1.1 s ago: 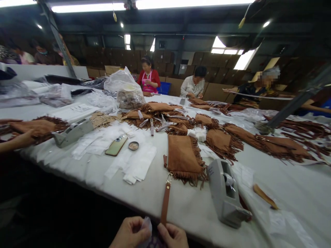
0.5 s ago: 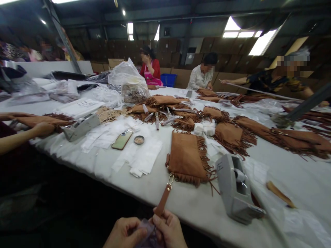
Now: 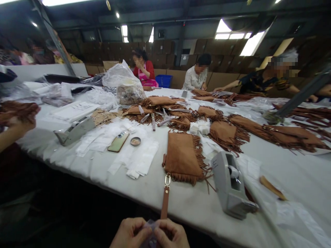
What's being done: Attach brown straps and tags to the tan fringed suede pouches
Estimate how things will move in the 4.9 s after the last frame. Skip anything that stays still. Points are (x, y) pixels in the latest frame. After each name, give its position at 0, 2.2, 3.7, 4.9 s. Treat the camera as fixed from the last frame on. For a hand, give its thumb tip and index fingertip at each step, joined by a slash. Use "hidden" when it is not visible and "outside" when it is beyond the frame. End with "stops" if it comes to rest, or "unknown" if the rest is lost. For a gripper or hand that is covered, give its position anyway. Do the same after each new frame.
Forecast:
tan fringed suede pouch: (183, 156) (173, 166) (173, 174) (172, 170)
brown strap with metal clasp: (165, 203) (142, 219) (155, 211) (149, 211)
long clear plastic sleeve: (151, 233) (126, 238) (151, 215) (148, 205)
left hand: (153, 225)/(151, 237) (135, 236)/outside (154, 202)/(153, 212) (149, 200)/(150, 218)

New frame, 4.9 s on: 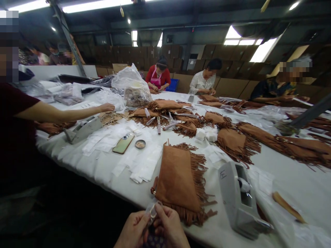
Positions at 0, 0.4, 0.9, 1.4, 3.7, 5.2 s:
tan fringed suede pouch: (179, 179) (179, 177) (180, 175) (184, 168) (184, 171) (184, 171)
brown strap with metal clasp: (152, 220) (153, 217) (158, 211) (154, 214) (159, 217) (160, 214)
long clear plastic sleeve: (151, 214) (153, 207) (160, 203) (155, 213) (162, 206) (164, 207)
left hand: (152, 209)/(152, 228) (152, 208)/(156, 211) (157, 211)/(161, 202) (146, 223)/(146, 213) (162, 211)/(162, 220) (159, 215)/(162, 206)
right hand: (155, 203)/(152, 211) (153, 202)/(152, 207) (160, 193)/(159, 202) (167, 190)/(170, 198) (170, 217)/(169, 228) (163, 207)/(165, 218)

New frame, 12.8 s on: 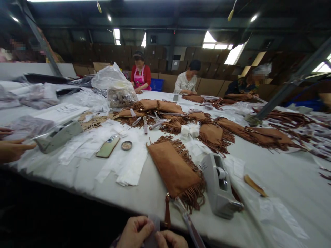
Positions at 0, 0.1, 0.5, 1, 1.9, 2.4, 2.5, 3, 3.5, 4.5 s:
tan fringed suede pouch: (174, 168) (174, 168) (173, 168) (168, 173) (169, 173) (169, 177) (167, 178) (166, 181) stops
small clear plastic sleeve: (153, 232) (151, 233) (142, 229) (152, 232) (149, 227) (149, 242) (149, 242) (151, 232) (156, 230) (154, 225)
left hand: (155, 222)/(153, 232) (155, 223)/(151, 231) (147, 225)/(143, 231) (152, 237)/(147, 236) (147, 232)/(148, 236) (149, 238)/(146, 244) (147, 238)/(144, 246) (150, 234)/(149, 240) (153, 235)/(155, 241) (154, 215)/(153, 226)

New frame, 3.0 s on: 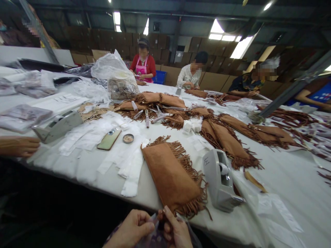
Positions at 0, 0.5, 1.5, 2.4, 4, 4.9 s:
small clear plastic sleeve: (155, 223) (159, 221) (157, 217) (160, 211) hidden hidden
left hand: (154, 225)/(153, 231) (156, 226)/(158, 231) (157, 207)/(156, 217) (156, 218)/(162, 212) unknown
right hand: (166, 205)/(160, 213) (163, 207)/(168, 224) (159, 213)/(160, 227) (164, 204)/(161, 213) (252, 196)/(243, 197) (237, 216)/(233, 222)

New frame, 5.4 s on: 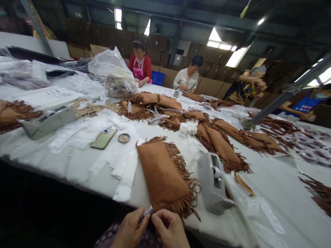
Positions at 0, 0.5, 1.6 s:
left hand: (148, 214)/(146, 223) (145, 215)/(146, 219) (151, 208)/(151, 209)
right hand: (152, 213)/(152, 226) (149, 208)/(147, 221) (154, 211)/(162, 206)

